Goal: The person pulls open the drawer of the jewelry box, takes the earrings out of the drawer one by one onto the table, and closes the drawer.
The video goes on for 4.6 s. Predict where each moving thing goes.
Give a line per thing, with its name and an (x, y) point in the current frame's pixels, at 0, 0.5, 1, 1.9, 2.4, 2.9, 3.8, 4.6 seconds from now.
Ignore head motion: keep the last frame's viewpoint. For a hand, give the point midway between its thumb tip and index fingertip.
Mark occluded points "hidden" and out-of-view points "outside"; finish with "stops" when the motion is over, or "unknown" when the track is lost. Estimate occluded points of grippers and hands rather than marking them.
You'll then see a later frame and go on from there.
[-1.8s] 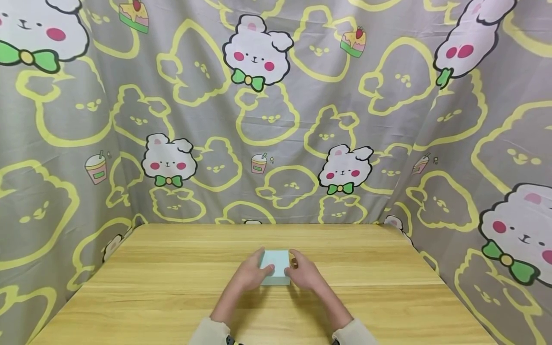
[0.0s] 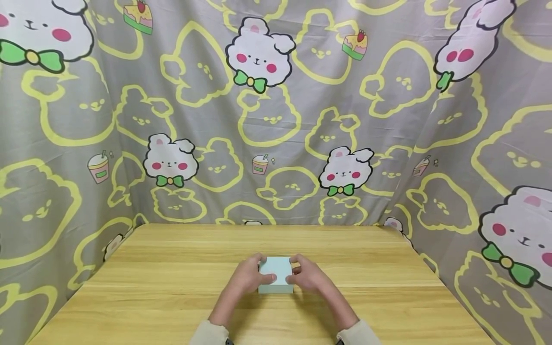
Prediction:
right hand: (288, 273) (289, 272) (293, 274) (293, 278) (293, 278) (295, 278) (308, 278) (318, 278)

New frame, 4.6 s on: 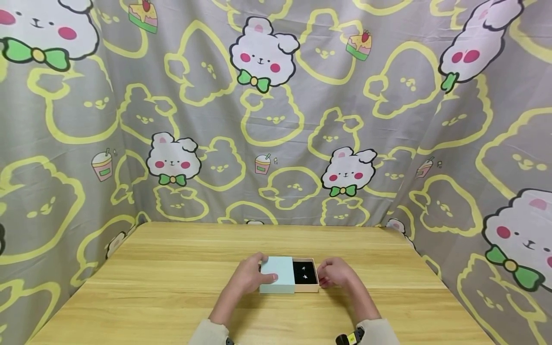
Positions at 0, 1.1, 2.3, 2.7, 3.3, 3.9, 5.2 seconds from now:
right hand: (320, 279) (317, 279) (301, 274) (302, 277) stops

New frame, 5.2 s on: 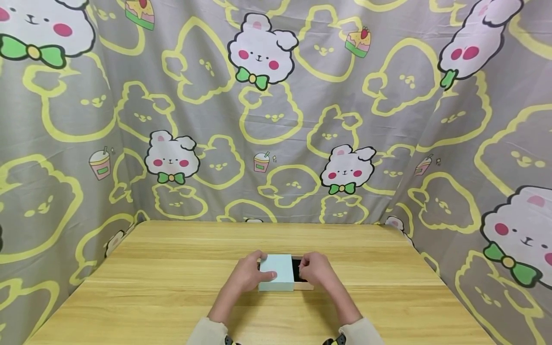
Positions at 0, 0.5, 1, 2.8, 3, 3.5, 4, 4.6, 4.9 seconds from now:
small silver earring: (301, 273) (304, 270) (313, 265) (335, 277) (336, 277) (336, 277) (336, 277) (335, 277) hidden
right hand: (303, 276) (306, 270) (314, 265) (338, 273) unknown

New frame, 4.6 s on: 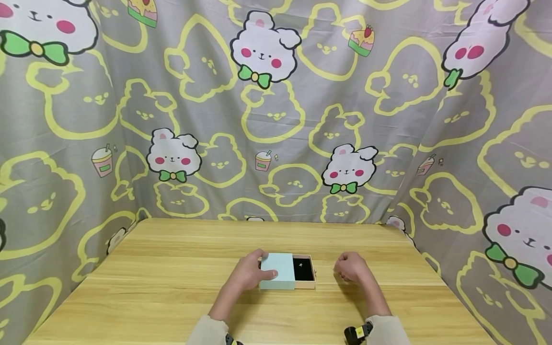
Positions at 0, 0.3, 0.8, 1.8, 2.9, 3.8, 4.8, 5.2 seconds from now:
right hand: (338, 270) (330, 262) (310, 260) (300, 266) (302, 270) stops

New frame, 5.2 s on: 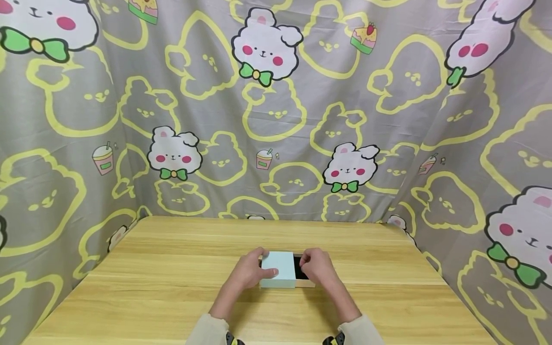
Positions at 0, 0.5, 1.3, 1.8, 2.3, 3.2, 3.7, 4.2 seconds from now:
small silver earring: (302, 265) (307, 258) (322, 256) (327, 259) (331, 263) (336, 272) stops
right hand: (305, 270) (309, 263) (325, 257) (330, 261) (335, 264) (339, 271) unknown

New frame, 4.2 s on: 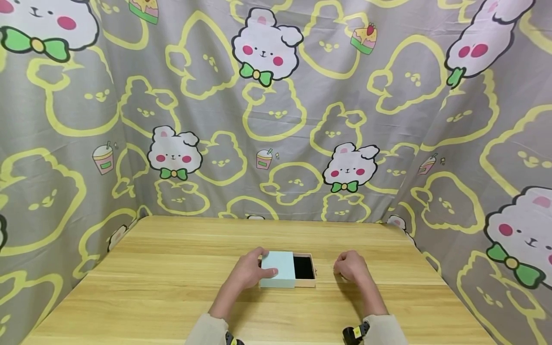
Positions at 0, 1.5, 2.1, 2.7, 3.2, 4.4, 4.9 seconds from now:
right hand: (340, 271) (320, 266) (315, 268) (315, 268) (315, 268) (306, 268) (300, 267)

